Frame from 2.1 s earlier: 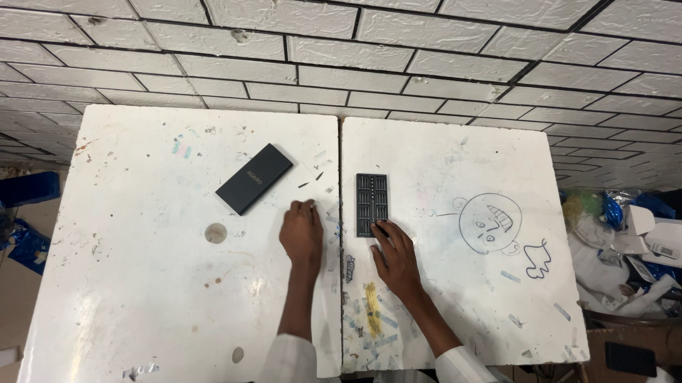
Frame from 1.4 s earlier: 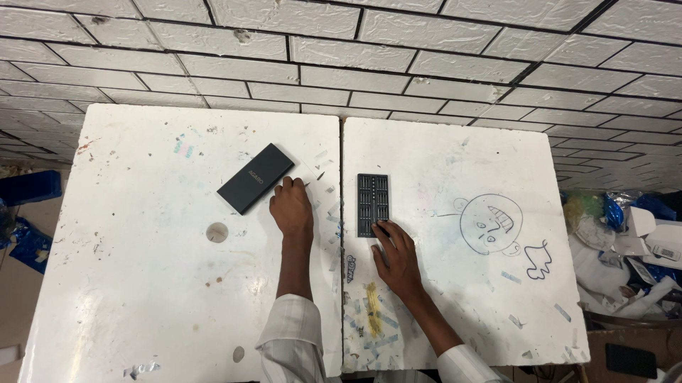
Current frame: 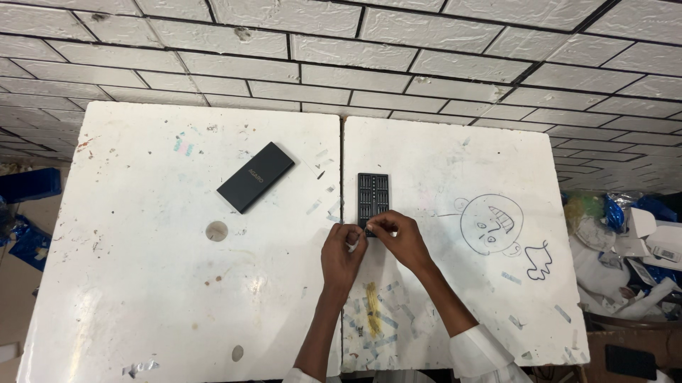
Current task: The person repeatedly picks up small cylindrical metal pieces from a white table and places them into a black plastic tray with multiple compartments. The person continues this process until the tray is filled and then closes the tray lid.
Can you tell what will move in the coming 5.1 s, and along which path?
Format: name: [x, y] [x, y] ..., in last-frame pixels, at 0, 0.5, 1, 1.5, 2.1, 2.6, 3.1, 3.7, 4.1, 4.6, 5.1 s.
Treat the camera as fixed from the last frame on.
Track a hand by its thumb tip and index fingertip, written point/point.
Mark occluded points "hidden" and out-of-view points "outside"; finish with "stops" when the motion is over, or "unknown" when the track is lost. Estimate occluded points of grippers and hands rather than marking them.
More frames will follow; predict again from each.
small metal screwdriver bit: [365, 229] [372, 224] [373, 217] [371, 216] hidden hidden hidden hidden hidden hidden hidden
small metal screwdriver bit: [321, 174] [321, 174] [321, 174] [321, 174] [321, 174] [321, 174] [320, 174] [364, 209] [369, 214] [370, 220] hidden
left hand: [365, 237]/[359, 233] [366, 242]/[356, 225] [370, 235]/[358, 220] [370, 234]/[358, 219] [354, 229]/[352, 220] [317, 185]/[316, 185] [318, 180]/[318, 182] [361, 212]/[362, 210] [361, 218]/[361, 217] [354, 226]/[359, 216] [362, 225]/[359, 217]
right hand: [370, 226]/[369, 223] [374, 222]/[375, 222] [374, 216]/[377, 216] [372, 215]/[372, 215] [373, 223]/[374, 213] [374, 235]/[381, 218] [376, 234]/[382, 218] [385, 211]/[386, 203] [373, 215]/[375, 210] [373, 220]/[373, 219] [376, 220]/[372, 210]

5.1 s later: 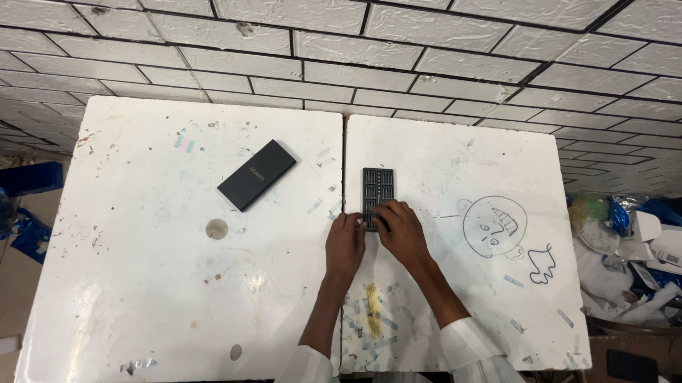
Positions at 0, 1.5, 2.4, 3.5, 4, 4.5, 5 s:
black compartment bit tray: [378, 199] [378, 198] [379, 199] [378, 219] stops
dark gray rectangular tray lid: [257, 176] [301, 199] [301, 200] [293, 191] [283, 189] stops
left hand: [362, 224]/[359, 216] [326, 232]/[313, 207] [327, 219]/[308, 183] [307, 199]/[302, 172] [336, 230]/[325, 206] [390, 278]/[380, 253] [417, 281]/[418, 253]
right hand: [376, 220]/[373, 209] [351, 265]/[370, 233] [396, 209]/[366, 192] [383, 245]/[380, 203] [384, 240]/[411, 205] [394, 260]/[420, 230] [425, 271]/[438, 242]

